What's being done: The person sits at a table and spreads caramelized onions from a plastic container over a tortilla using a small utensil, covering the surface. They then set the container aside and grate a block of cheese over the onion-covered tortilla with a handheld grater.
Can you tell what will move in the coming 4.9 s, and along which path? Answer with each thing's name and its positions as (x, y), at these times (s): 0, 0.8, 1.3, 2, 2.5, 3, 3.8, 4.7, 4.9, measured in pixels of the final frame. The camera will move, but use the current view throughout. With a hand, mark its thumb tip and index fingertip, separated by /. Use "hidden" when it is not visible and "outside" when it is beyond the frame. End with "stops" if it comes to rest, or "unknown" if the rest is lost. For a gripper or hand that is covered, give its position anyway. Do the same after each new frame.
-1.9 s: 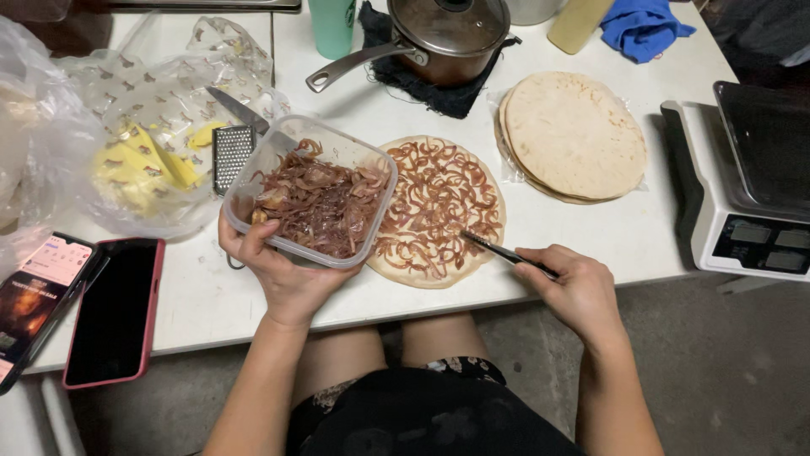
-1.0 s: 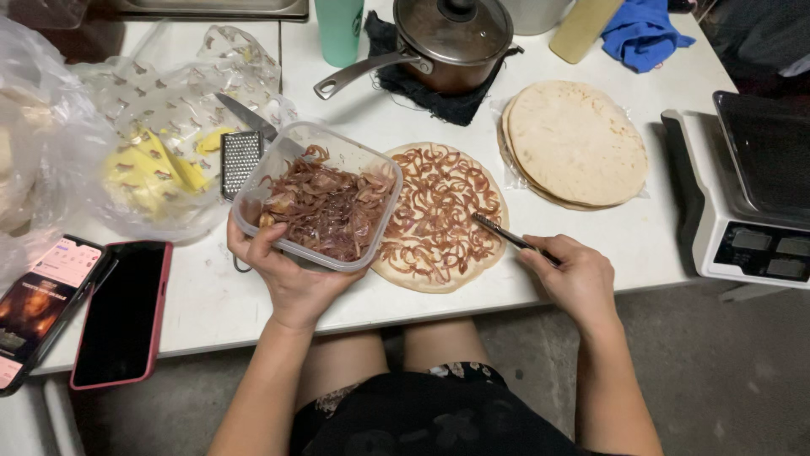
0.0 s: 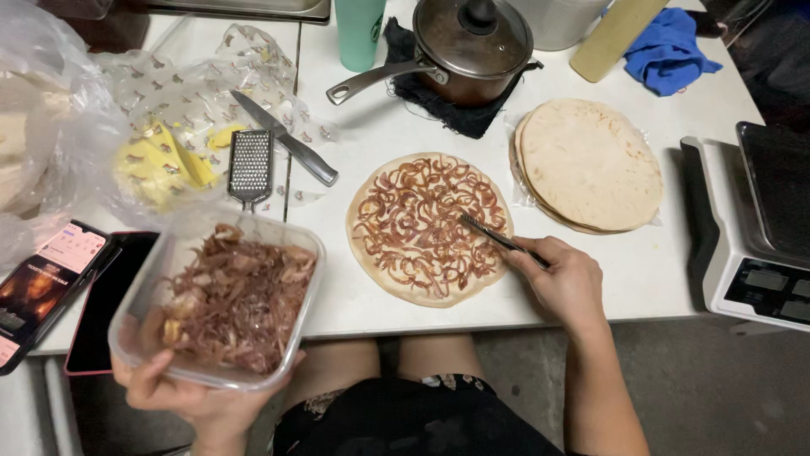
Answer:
clear plastic container of caramelized onions: (221, 299) (278, 302) (251, 249) outside outside (292, 9) (295, 32) stops
small metal tongs: (502, 239) (479, 237) (308, 217) outside outside outside (291, 9) stops
left hand: (296, 344)/(164, 355) (316, 363)/(202, 366) (285, 327)/(120, 290) outside outside (337, 28)/outside (251, 222)/(208, 208) (200, 219)/(191, 221) (203, 220)/(190, 221)
right hand: (512, 255)/(518, 241) (484, 273)/(487, 237) (371, 316)/(369, 240) (523, 252)/(532, 236) (514, 244)/(525, 227) (509, 248)/(521, 229) (464, 238)/(466, 221) (172, 148)/(169, 136) (163, 134)/(156, 124)

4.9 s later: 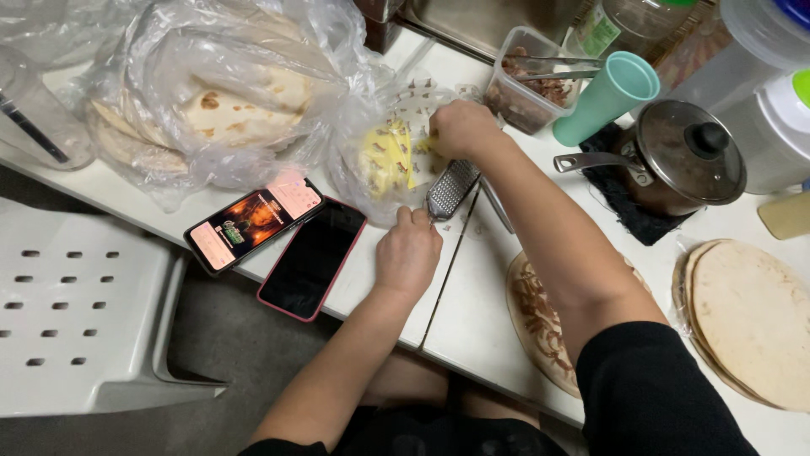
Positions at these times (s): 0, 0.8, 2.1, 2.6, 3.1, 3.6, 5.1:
handheld metal grater: (452, 189) (550, 218) (592, 315) stops
small oval chunk of yellow cheese: (430, 144) (686, 255) (601, 313) (578, 316) (574, 318) (578, 319) (582, 319)
left hand: (434, 229)/(422, 224) (539, 289)/(542, 287) (593, 355)/(592, 369) (592, 356)/(596, 366) (591, 363)/(593, 371) (591, 359)/(593, 370) (588, 355)/(591, 368)
right hand: (436, 146)/(430, 135) (749, 283)/(745, 267) (669, 317)/(678, 299) (651, 315)/(657, 287) (639, 309)/(647, 296) (642, 304)/(657, 299) (660, 300)/(668, 291)

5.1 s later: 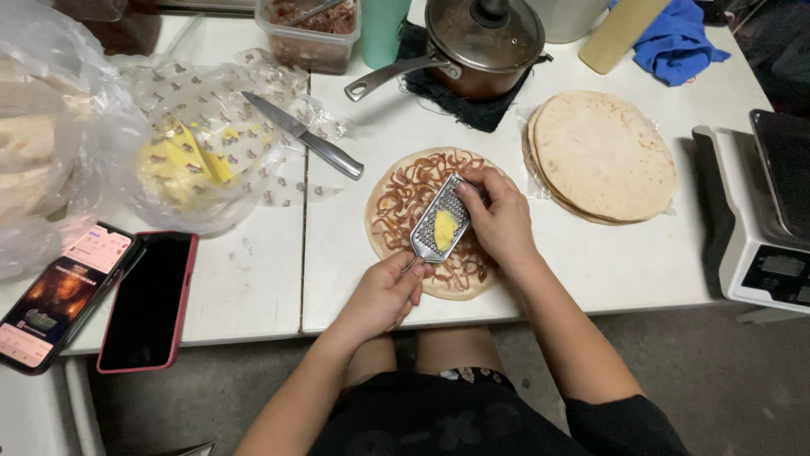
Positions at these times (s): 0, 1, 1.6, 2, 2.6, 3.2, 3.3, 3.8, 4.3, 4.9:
right hand: (456, 186)/(465, 173) (454, 191)/(465, 182) (455, 206)/(466, 181) (452, 192)/(467, 186) (445, 196)/(459, 180) (427, 218)/(461, 179) (427, 216)/(465, 182) (432, 220)/(459, 170) (449, 181)/(460, 183) (429, 223)/(463, 176)

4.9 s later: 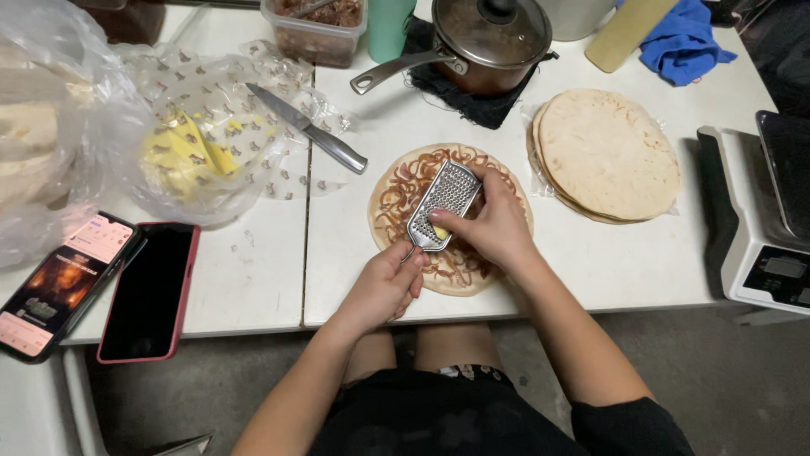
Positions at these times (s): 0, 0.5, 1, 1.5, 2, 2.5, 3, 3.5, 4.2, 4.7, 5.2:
handheld metal grater: (444, 205) (444, 209) (444, 208) (442, 208) (444, 209) (445, 206) (451, 208) (446, 206) (424, 207) (428, 182) (427, 211)
steel kitchen knife: (308, 128) (308, 128) (308, 128) (308, 128) (308, 128) (308, 128) (308, 128) (308, 128) (308, 128) (296, 126) (226, 165)
left hand: (419, 258)/(427, 265) (420, 258)/(427, 269) (419, 256)/(427, 264) (420, 255)/(427, 264) (422, 258)/(427, 268) (421, 255)/(428, 264) (427, 256)/(433, 264) (423, 256)/(429, 264) (409, 258)/(415, 267) (397, 258)/(401, 268) (409, 269)/(413, 265)
right hand: (434, 217)/(469, 171) (455, 182)/(466, 176) (451, 191)/(464, 173) (445, 187)/(464, 173) (440, 201)/(468, 179) (445, 204)/(470, 174) (447, 209)/(471, 179) (446, 214)/(468, 177) (415, 148)/(437, 123) (288, 141)/(291, 115) (183, 173)/(202, 180)

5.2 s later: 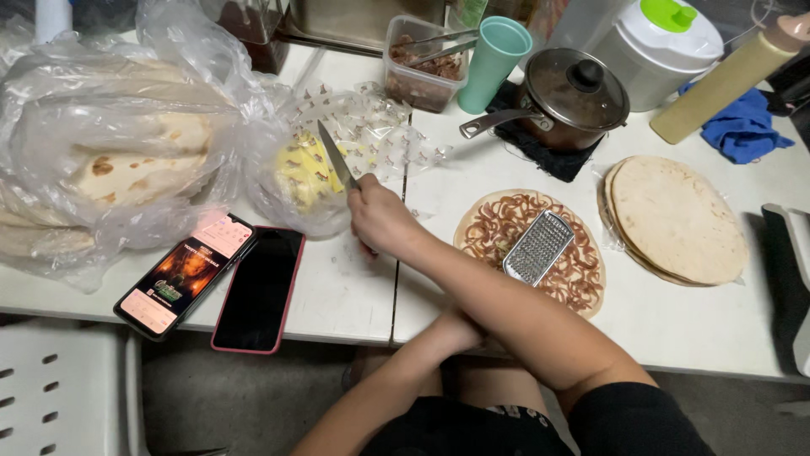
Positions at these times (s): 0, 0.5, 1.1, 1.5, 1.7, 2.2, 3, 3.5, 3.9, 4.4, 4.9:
handheld metal grater: (538, 248) (536, 255) (536, 258) (533, 260) (532, 259) (545, 250) (570, 240) (569, 243) (562, 255) (571, 254) (557, 257)
steel kitchen knife: (351, 185) (344, 187) (341, 195) (343, 201) (343, 201) (365, 182) (389, 139) stops
broad slice of yellow cheese: hidden hidden (319, 170) (319, 170) (317, 170) (343, 166) (347, 157) (348, 152) (350, 154) (352, 157) (354, 162)
left hand: (516, 300)/(517, 297) (513, 304)/(515, 301) (509, 306)/(512, 305) (508, 305)/(512, 305) (507, 306)/(512, 305) (502, 310)/(506, 316) (518, 300)/(519, 308) (515, 305)/(516, 318) (519, 313)/(518, 315) (528, 310)/(525, 316) (518, 317)/(514, 305)
right hand: (350, 188)/(355, 195) (335, 196)/(345, 203) (322, 214)/(341, 218) (324, 220)/(340, 221) (325, 221)/(341, 222) (352, 192)/(357, 207) (367, 178)/(364, 164) (359, 186)/(357, 171) (358, 141)/(363, 129) (366, 137)/(369, 130) (386, 148)/(382, 141)

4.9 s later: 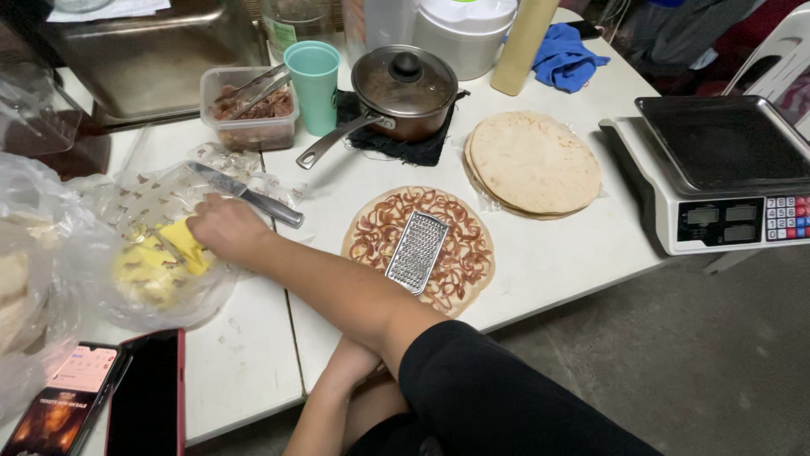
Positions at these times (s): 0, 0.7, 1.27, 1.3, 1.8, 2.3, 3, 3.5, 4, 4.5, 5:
broad slice of yellow cheese: (185, 243) (205, 235) stops
narrow strip of yellow cheese: hidden (347, 197) (443, 226) (443, 225) (431, 238) (418, 251) (417, 245) (418, 246) (417, 250) (418, 252) (426, 252)
left hand: (401, 323)/(398, 311) (409, 304)/(419, 309) (409, 307)/(416, 303) (410, 307)/(417, 303) (420, 305)/(428, 299) (411, 300)/(421, 296) (408, 298)/(418, 296) (410, 300)/(420, 297) (411, 301)/(421, 297) (412, 300)/(421, 296) (418, 301)/(426, 297)
right hand: (186, 228)/(180, 221) (347, 203)/(343, 199) (445, 237)/(442, 225) (446, 237)/(443, 225) (451, 229)/(452, 218) (419, 243)/(412, 228) (418, 219)/(429, 216) (420, 217)/(428, 211) (418, 214)/(427, 211) (421, 220)/(432, 213) (429, 227)/(441, 208)

